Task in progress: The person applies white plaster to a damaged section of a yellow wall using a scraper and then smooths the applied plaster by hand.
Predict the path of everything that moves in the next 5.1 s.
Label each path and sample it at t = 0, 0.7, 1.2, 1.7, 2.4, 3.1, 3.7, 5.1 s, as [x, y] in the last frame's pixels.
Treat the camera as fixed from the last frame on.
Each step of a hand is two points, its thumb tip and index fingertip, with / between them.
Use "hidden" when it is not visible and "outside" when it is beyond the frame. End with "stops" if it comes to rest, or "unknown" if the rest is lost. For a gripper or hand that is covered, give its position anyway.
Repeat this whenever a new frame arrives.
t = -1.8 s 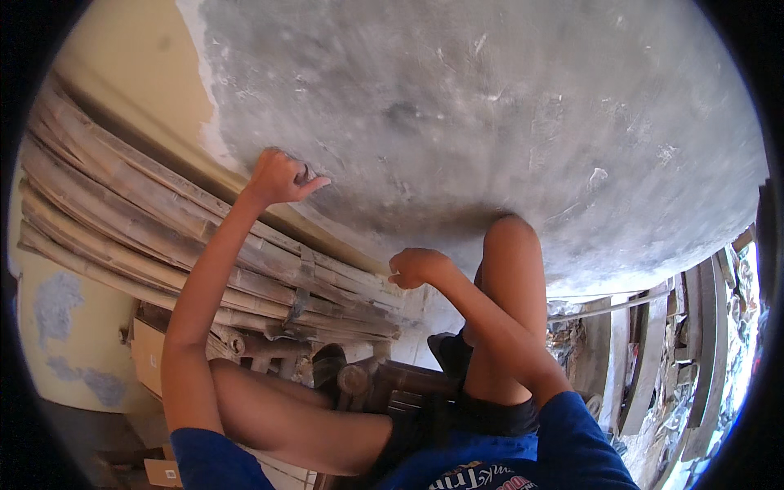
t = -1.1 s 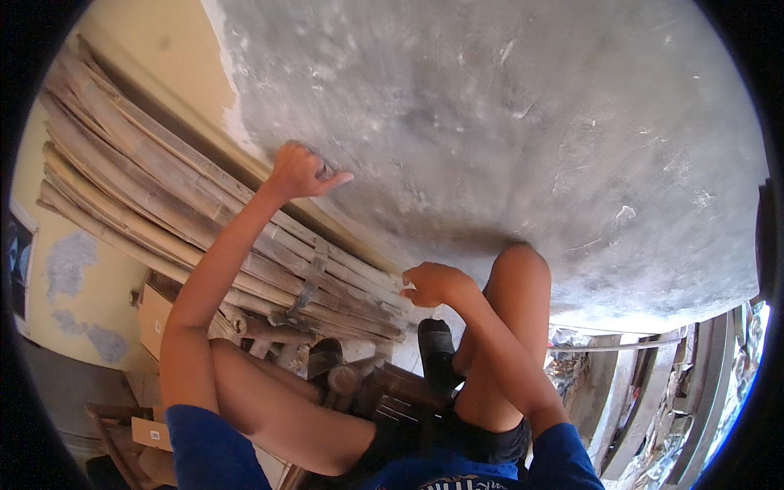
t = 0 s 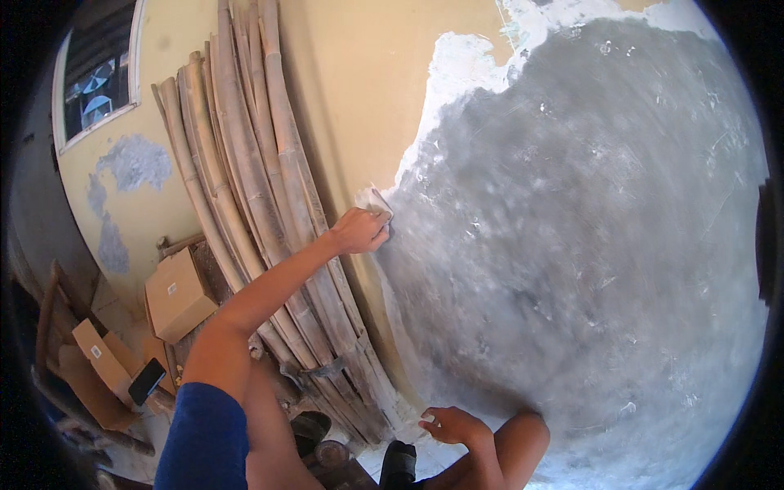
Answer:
folded piece of sandpaper: [377, 206] [393, 175] [391, 163] [396, 156] [387, 159] [387, 167] [381, 174] [395, 180]
left hand: [386, 223]/[383, 219] [404, 179]/[398, 187] [403, 167]/[398, 174] [406, 167]/[399, 174] [403, 176]/[398, 177] [393, 187]/[390, 185] [393, 196]/[393, 191] [403, 211]/[405, 206]
right hand: [421, 424]/[426, 417] [417, 428]/[422, 422] [412, 429]/[417, 423] [409, 431]/[416, 426] [408, 433]/[414, 426] stops

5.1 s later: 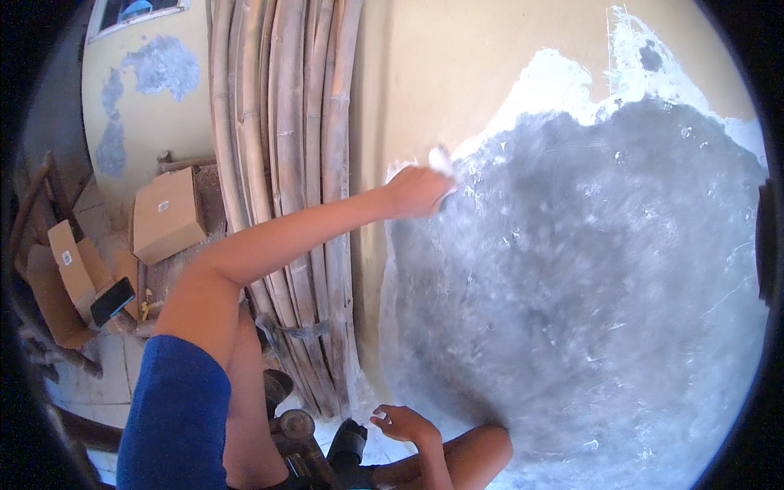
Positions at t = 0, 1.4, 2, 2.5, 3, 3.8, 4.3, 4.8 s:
folded piece of sandpaper: [442, 164] [483, 137] [500, 143] [516, 142] [481, 115] [422, 139] [500, 119] [533, 57]
left hand: [441, 196]/[443, 193] [491, 156]/[481, 161] [505, 170]/[501, 171] [512, 172]/[510, 171] [483, 149]/[487, 145] [432, 157]/[436, 155] [511, 144]/[505, 142] [543, 87]/[541, 82]

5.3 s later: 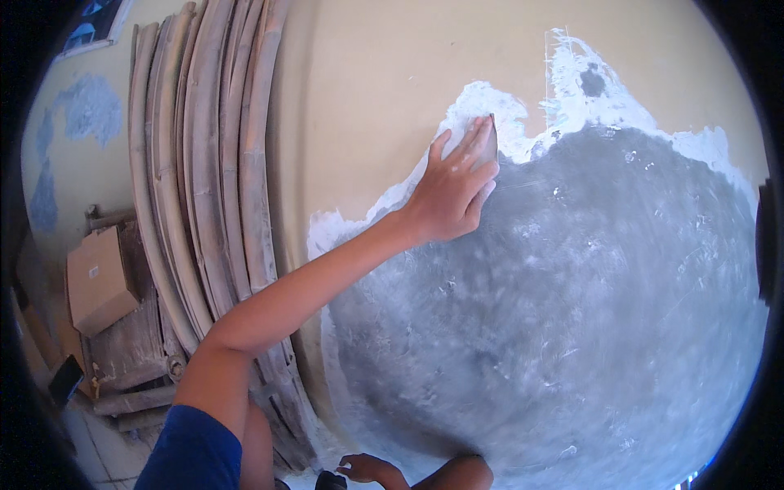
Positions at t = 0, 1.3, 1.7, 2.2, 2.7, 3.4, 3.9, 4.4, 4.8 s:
folded piece of sandpaper: [486, 142] [459, 141] [430, 165] [450, 161] [486, 192] [483, 175] [490, 183] [496, 169] [518, 185]
left hand: [485, 185]/[485, 181] [459, 177]/[459, 166] [420, 194]/[422, 188] [444, 194]/[443, 193] [465, 211]/[467, 203] [472, 202]/[478, 196] [477, 211]/[485, 194] [480, 196]/[495, 168] [500, 213]/[506, 205]

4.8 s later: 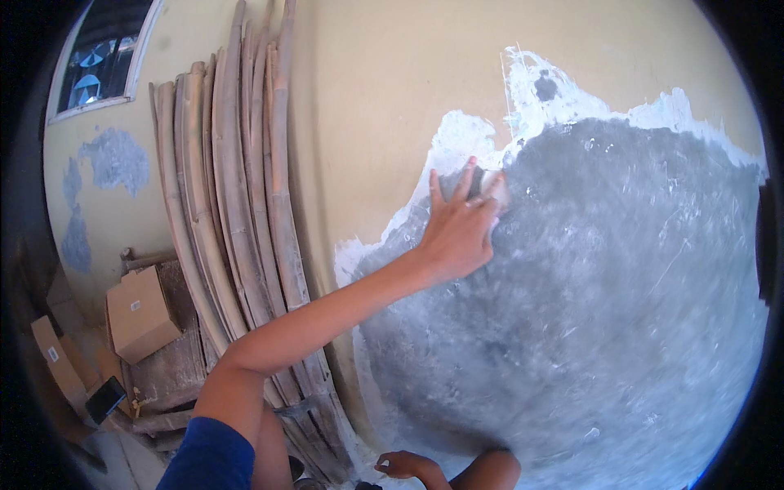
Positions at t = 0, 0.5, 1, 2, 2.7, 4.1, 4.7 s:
folded piece of sandpaper: [494, 190] [510, 190] [502, 188] [495, 187] [473, 182] [447, 162] [479, 157]
left hand: [482, 216]/[487, 209] [495, 220]/[503, 214] [485, 216]/[492, 210] [475, 221]/[486, 201] [469, 218]/[474, 211] [461, 180]/[441, 146] [462, 177]/[488, 148]

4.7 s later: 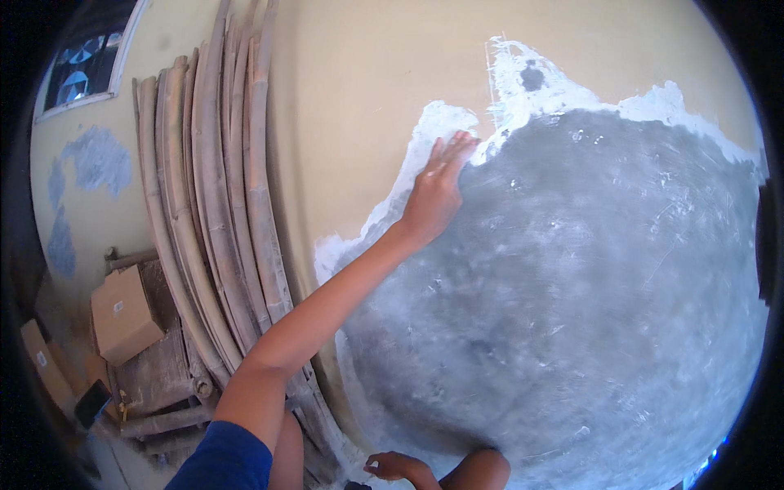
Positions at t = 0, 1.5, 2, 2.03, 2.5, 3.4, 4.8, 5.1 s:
folded piece of sandpaper: [463, 149] [387, 173] [430, 180] [413, 174] [351, 165] [389, 159] [429, 164] [416, 158]
left hand: [445, 170]/[473, 140] [379, 184]/[403, 159] [402, 199]/[438, 182] [388, 192]/[420, 169] [351, 175]/[356, 151] [381, 173]/[395, 144] [408, 188]/[442, 156] [397, 181]/[433, 150]

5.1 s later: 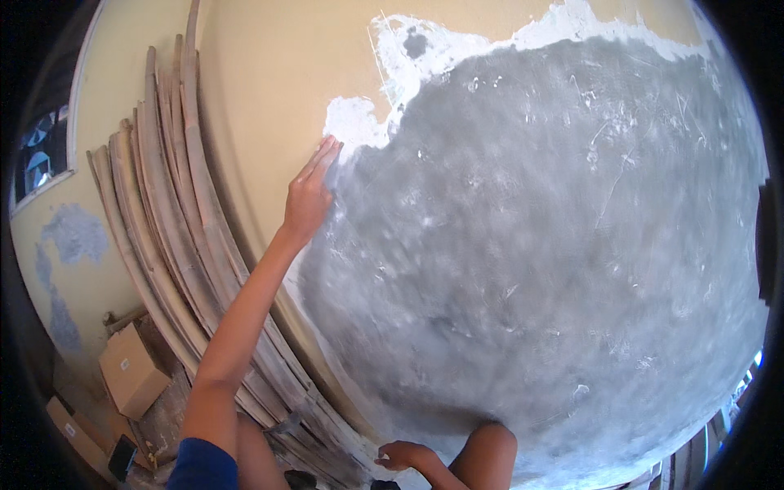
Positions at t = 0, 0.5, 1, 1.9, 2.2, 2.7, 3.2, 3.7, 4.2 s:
left hand: [321, 186]/[344, 147] [321, 189]/[338, 149] [343, 185]/[364, 146] [349, 179]/[375, 147] [359, 192]/[387, 152] [342, 187]/[368, 150] [350, 187]/[373, 151] [357, 187]/[380, 151] [347, 184]/[370, 147]

